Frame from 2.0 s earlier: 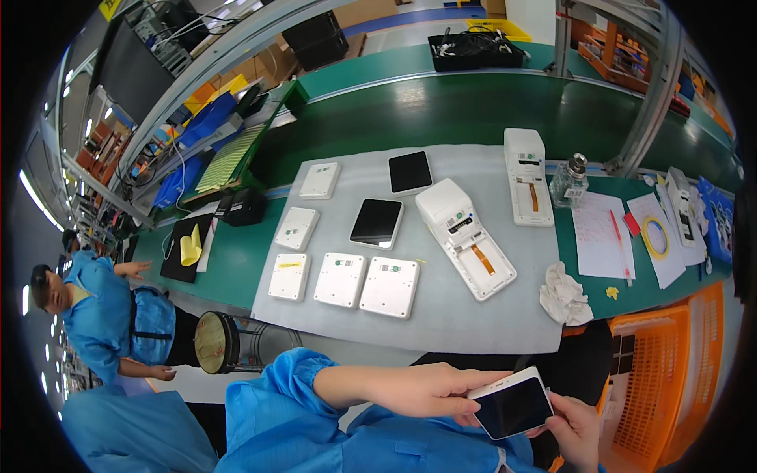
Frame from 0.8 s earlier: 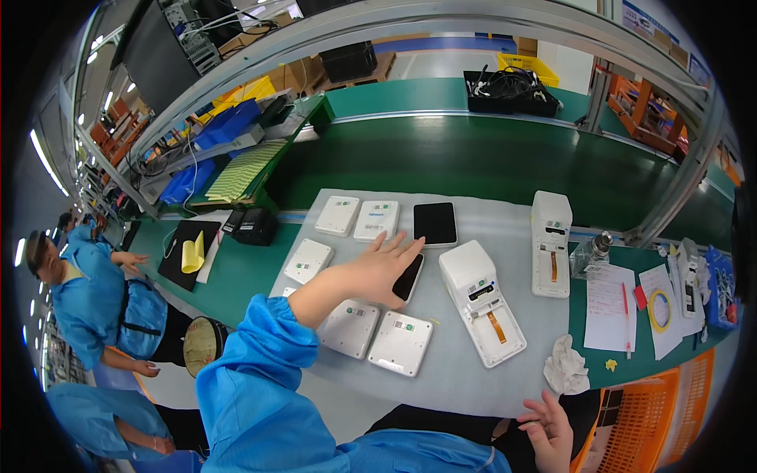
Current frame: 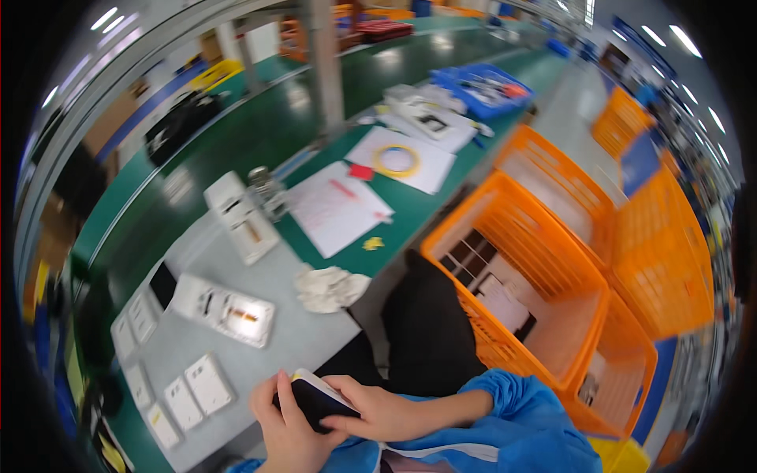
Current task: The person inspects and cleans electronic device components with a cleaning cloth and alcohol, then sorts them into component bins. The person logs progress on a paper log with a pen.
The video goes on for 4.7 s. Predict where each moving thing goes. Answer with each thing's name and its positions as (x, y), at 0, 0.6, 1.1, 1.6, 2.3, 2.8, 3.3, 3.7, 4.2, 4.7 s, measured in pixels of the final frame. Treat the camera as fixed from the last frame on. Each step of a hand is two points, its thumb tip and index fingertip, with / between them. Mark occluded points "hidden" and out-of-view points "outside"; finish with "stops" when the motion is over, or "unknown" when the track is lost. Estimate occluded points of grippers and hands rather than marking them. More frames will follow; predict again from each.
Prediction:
white square device with black screen: (319, 402) (374, 414) (371, 392) (352, 384) (300, 396) (325, 408) (334, 410) (340, 409) (348, 413) (336, 407)
left hand: (333, 412)/(282, 372) (347, 425)/(362, 392) (360, 405)/(356, 364) (365, 413)/(347, 366) (342, 430)/(294, 367) (313, 426)/(316, 384) (322, 442)/(322, 409) (327, 443)/(329, 410) (334, 448)/(330, 411) (334, 431)/(324, 382)
right hand: (330, 427)/(318, 379) (412, 428)/(375, 404) (424, 373)/(406, 353) (408, 385)/(388, 354) (384, 376)/(370, 348) (393, 393)/(366, 380) (393, 389)/(362, 381) (396, 390)/(367, 384) (399, 394)/(371, 390) (390, 404)/(359, 393)

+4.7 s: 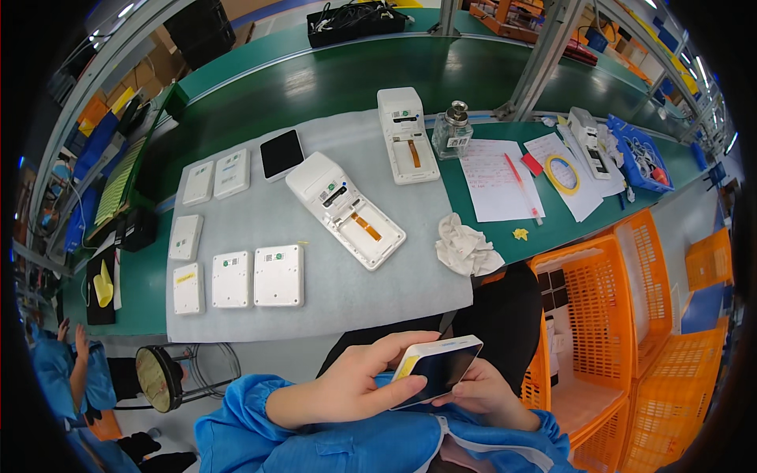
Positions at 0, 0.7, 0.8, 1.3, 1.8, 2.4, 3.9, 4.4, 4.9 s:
white square device with black screen: (435, 370) (416, 364) (415, 364) (420, 358) (313, 307) (234, 211) (223, 222) stops
white square device with black screen: (282, 154) (282, 154) (282, 154) (282, 154) (282, 154) (282, 154) (377, 295) (433, 380) (446, 370)
white payment terminal with orange ribbon: (345, 210) (345, 210) (345, 210) (345, 210) (345, 210) (344, 209) (366, 213) stops
left hand: (424, 394)/(431, 338) (384, 388)/(422, 303) (356, 348)/(429, 305) (365, 311)/(443, 334) (322, 319)/(321, 241) (257, 219)/(213, 200) (385, 320)/(337, 220) (392, 397)/(438, 356) (419, 376)/(440, 335)
right hand: (459, 386)/(434, 361) (451, 405)/(458, 323) (434, 411)/(457, 338) (417, 400)/(435, 356) (380, 357)/(385, 314) (368, 273)/(391, 213) (401, 328)/(400, 305) (479, 412)/(457, 381) (485, 375)/(471, 356)

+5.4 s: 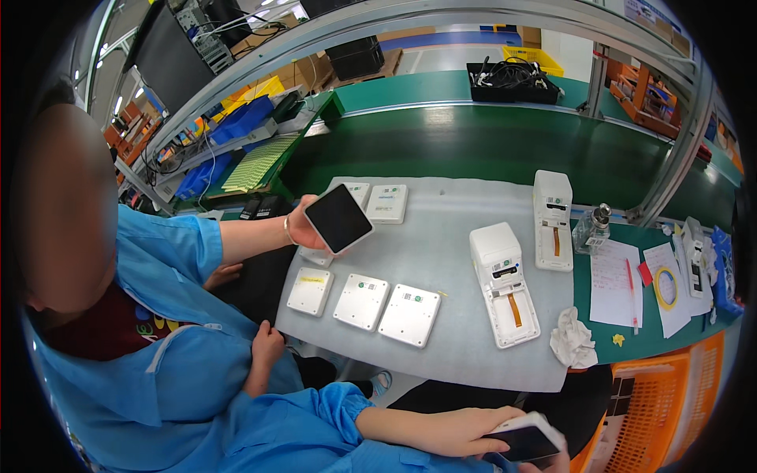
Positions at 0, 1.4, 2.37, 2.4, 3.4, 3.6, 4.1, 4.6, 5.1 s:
white square device with black screen: (523, 439) (544, 419) (524, 436) (526, 434) (551, 423) (549, 426) (547, 427) (545, 404) (543, 398)
left hand: (502, 448)/(521, 420) (514, 420)/(529, 367) (504, 444)/(528, 409) (504, 438)/(527, 408) (505, 405)/(522, 396) (499, 405)/(521, 410) (501, 409)/(524, 417) (501, 391)/(516, 380) (506, 395)/(515, 381)
right hand: (522, 463)/(542, 428) (541, 444)/(546, 411) (535, 449)/(546, 425) (538, 447)/(547, 426) (579, 427)/(569, 414) (582, 416)/(571, 406) (575, 415)/(563, 409) (587, 390)/(565, 385) (586, 374)/(567, 367)

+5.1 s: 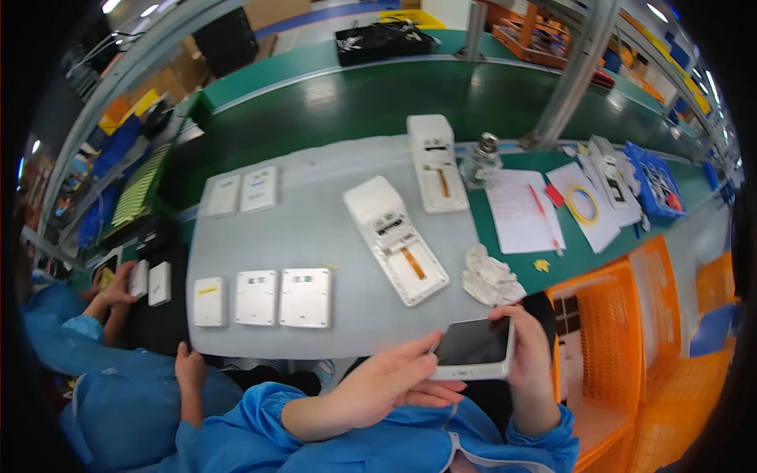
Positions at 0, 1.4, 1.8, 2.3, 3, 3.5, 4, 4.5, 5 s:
white square device with black screen: (472, 349) (386, 305) (385, 303) (401, 354) (291, 226) (306, 225) stops
red pen: (545, 219) (545, 219) (545, 219) (545, 219) (545, 219) (555, 214) (564, 260) (555, 200) (555, 241)
left hand: (429, 357)/(439, 336) (382, 329)/(406, 282) (357, 299)/(358, 242) (374, 360)/(404, 286) (283, 212)/(287, 205) (388, 281)/(369, 238) (530, 307)/(508, 261) (532, 313)/(513, 269) (525, 311)/(513, 258)
right hand: (516, 310)/(492, 308) (423, 346)/(405, 334) (411, 360)/(418, 332) (428, 351)/(424, 328) (496, 256)/(501, 250) (550, 219)/(548, 202) (546, 249)/(551, 234) (546, 199)/(553, 181) (539, 252)/(540, 229)

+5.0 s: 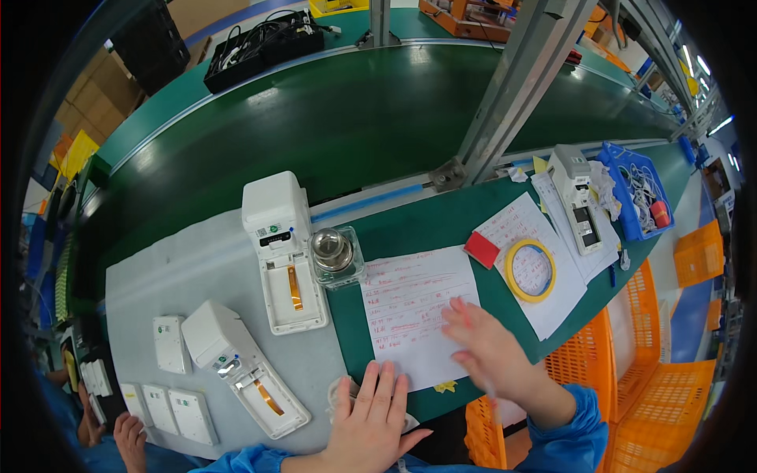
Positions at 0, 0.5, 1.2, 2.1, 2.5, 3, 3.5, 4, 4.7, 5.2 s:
red pen: (475, 343) (487, 365) (493, 357) (503, 379) (512, 341) (532, 315) (512, 308) (569, 325) (500, 301) (488, 294)
left hand: (423, 433)/(403, 380) (422, 438)/(407, 388) (424, 431)/(415, 387) (408, 409)/(406, 376) stops
right hand: (447, 361)/(450, 333) (460, 371)/(457, 341) (471, 362)/(468, 336) (489, 373)/(483, 363) (481, 339)/(472, 318) (492, 297)/(490, 286) (468, 293)/(466, 288) (569, 262)/(563, 252) (487, 271)/(490, 252) (485, 263)/(492, 243)

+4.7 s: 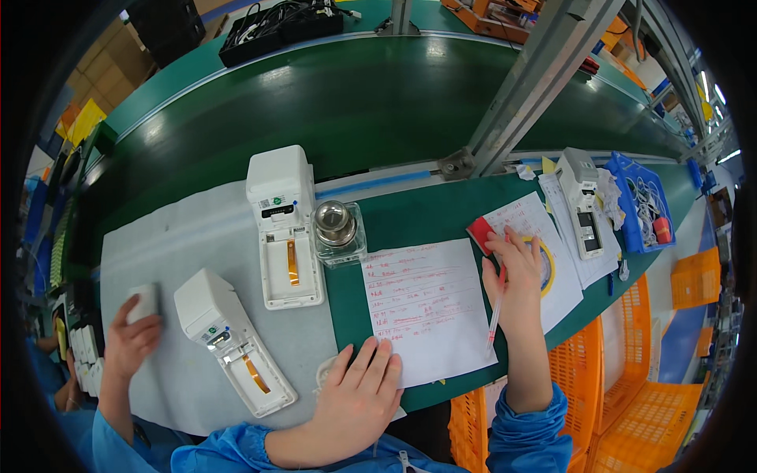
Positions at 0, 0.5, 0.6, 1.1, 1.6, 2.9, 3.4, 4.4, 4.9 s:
red pen: (498, 296) (486, 288) (491, 287) (494, 440) (470, 445) (524, 292) (521, 296) (530, 292) (529, 291)
left hand: (393, 393)/(397, 362) (393, 393)/(396, 362) (392, 392)/(396, 361) (383, 387)/(391, 360) (362, 368)/(363, 341) (399, 389)/(394, 360) stops
right hand: (488, 265)/(492, 246) (486, 256)/(495, 237) (488, 252)/(497, 234) (506, 408)/(504, 409) (482, 430)/(480, 435) (466, 262)/(474, 270) (469, 270)/(487, 289) (476, 268)/(492, 286) (478, 263)/(493, 282)

